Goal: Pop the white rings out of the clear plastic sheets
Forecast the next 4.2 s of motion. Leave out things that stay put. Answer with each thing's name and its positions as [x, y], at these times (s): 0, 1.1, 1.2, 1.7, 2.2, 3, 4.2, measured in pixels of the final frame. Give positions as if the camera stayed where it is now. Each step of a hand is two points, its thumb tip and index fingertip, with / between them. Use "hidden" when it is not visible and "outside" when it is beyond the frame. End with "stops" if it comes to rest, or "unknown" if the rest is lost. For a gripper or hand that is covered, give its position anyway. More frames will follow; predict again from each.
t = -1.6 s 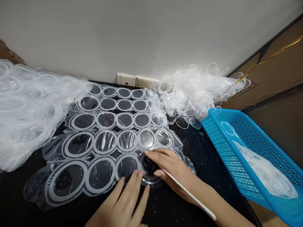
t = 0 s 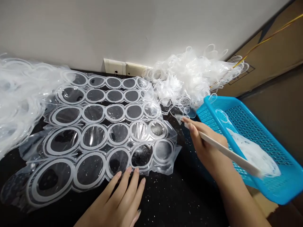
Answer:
white-handled flat blade tool: [220, 148] [196, 199] [213, 180] [205, 128] [156, 184] [176, 141] outside
left hand: [141, 204]/[145, 181] [159, 192]/[163, 175] [158, 193]/[164, 175] [157, 209]/[159, 182] [125, 226]/[129, 198] outside/[130, 202] outside/[104, 206]
right hand: [187, 128]/[179, 119] [170, 164]/[162, 152] [182, 148]/[173, 137] [188, 112]/[180, 106] [125, 176]/[114, 182] [157, 126]/[153, 116] [67, 207]/[68, 188]

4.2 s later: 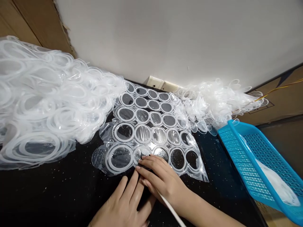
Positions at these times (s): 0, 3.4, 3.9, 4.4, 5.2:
white-handled flat blade tool: [169, 207] [157, 174] [173, 154] [197, 146] [191, 139]
clear plastic sheet with white rings: [149, 129] [149, 129] [146, 129] [159, 123] [154, 127]
right hand: [144, 179]/[137, 167] [124, 175]/[117, 169] [145, 132]/[135, 124] [159, 137]/[149, 135] [171, 128]/[155, 135]

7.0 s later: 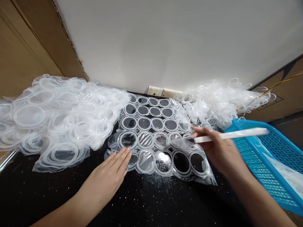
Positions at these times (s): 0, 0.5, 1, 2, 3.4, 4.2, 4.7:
white-handled flat blade tool: [228, 136] [194, 133] [147, 138] [182, 125] [169, 143] [197, 126] [189, 140]
left hand: [125, 169]/[132, 155] [127, 169]/[130, 155] [128, 169]/[128, 155] [125, 167]/[127, 156] [145, 162]/[145, 150] [143, 160]/[142, 154] [164, 159]/[160, 152]
right hand: [204, 127]/[192, 128] [168, 128]/[159, 133] [129, 141]/[126, 148] [167, 115]/[163, 112] [150, 143]/[148, 150] [184, 119]/[180, 121] [175, 137]/[164, 145]

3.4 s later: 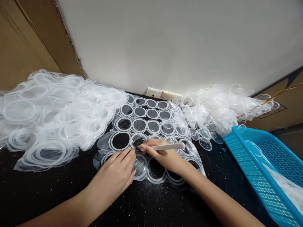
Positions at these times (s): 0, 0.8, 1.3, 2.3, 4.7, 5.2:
white-handled flat blade tool: [162, 148] [194, 132] [184, 146] [187, 167] [217, 170] [210, 169]
left hand: [135, 167]/[137, 154] [133, 164]/[134, 157] [156, 165]/[153, 156] [154, 168]/[155, 157] unknown
right hand: [142, 146]/[140, 153] [180, 123]/[176, 125] [168, 141]/[158, 150] [166, 145]/[160, 137] [196, 157]/[180, 158] [188, 154]/[178, 151]

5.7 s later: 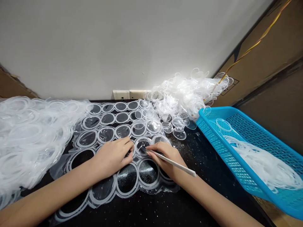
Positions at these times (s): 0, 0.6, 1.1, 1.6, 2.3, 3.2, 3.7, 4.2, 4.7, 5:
white-handled flat blade tool: [171, 162] [167, 168] [163, 168] [149, 170] [143, 172] [147, 168] [171, 146] [169, 148] [163, 178] [192, 136]
left hand: [133, 152]/[131, 153] [132, 152]/[131, 151] [128, 151]/[126, 155] [120, 144]/[122, 144] [117, 140]/[115, 145] [119, 141]/[115, 144] [135, 170]/[144, 163] [134, 173]/[145, 163] [134, 179]/[144, 166] [132, 180]/[144, 166]
right hand: [148, 153]/[145, 151] [148, 154]/[143, 149] [145, 154]/[140, 150] [138, 157]/[134, 148] [134, 158]/[132, 150] [137, 153]/[135, 145] [156, 148]/[151, 153] [154, 150]/[151, 157] [150, 157]/[143, 152] [175, 128]/[167, 122]

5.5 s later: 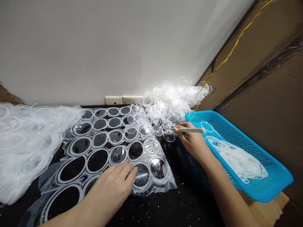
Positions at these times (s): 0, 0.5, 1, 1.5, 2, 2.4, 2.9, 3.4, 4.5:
white-handled flat blade tool: [189, 130] [170, 144] [171, 147] [176, 146] [198, 131] [176, 148] [191, 140] [186, 145] [188, 142]
clear plastic sheet with white rings: [107, 154] [107, 154] [107, 154] [108, 154] [107, 152] [107, 152] [112, 153] [113, 154] [120, 155]
left hand: [127, 176]/[136, 169] [152, 173]/[152, 160] [152, 173]/[152, 160] [151, 177]/[152, 162] [142, 155]/[145, 150] [124, 139]/[123, 140] [125, 141]/[121, 143] [133, 128]/[127, 129] [149, 105]/[143, 107]
right hand: [174, 128]/[171, 131] [157, 146]/[154, 153] [157, 150]/[153, 155] [167, 136]/[160, 130] [176, 126]/[169, 125] [161, 145]/[153, 144] [174, 137]/[163, 137] [174, 144]/[163, 143] [178, 142]/[168, 139]

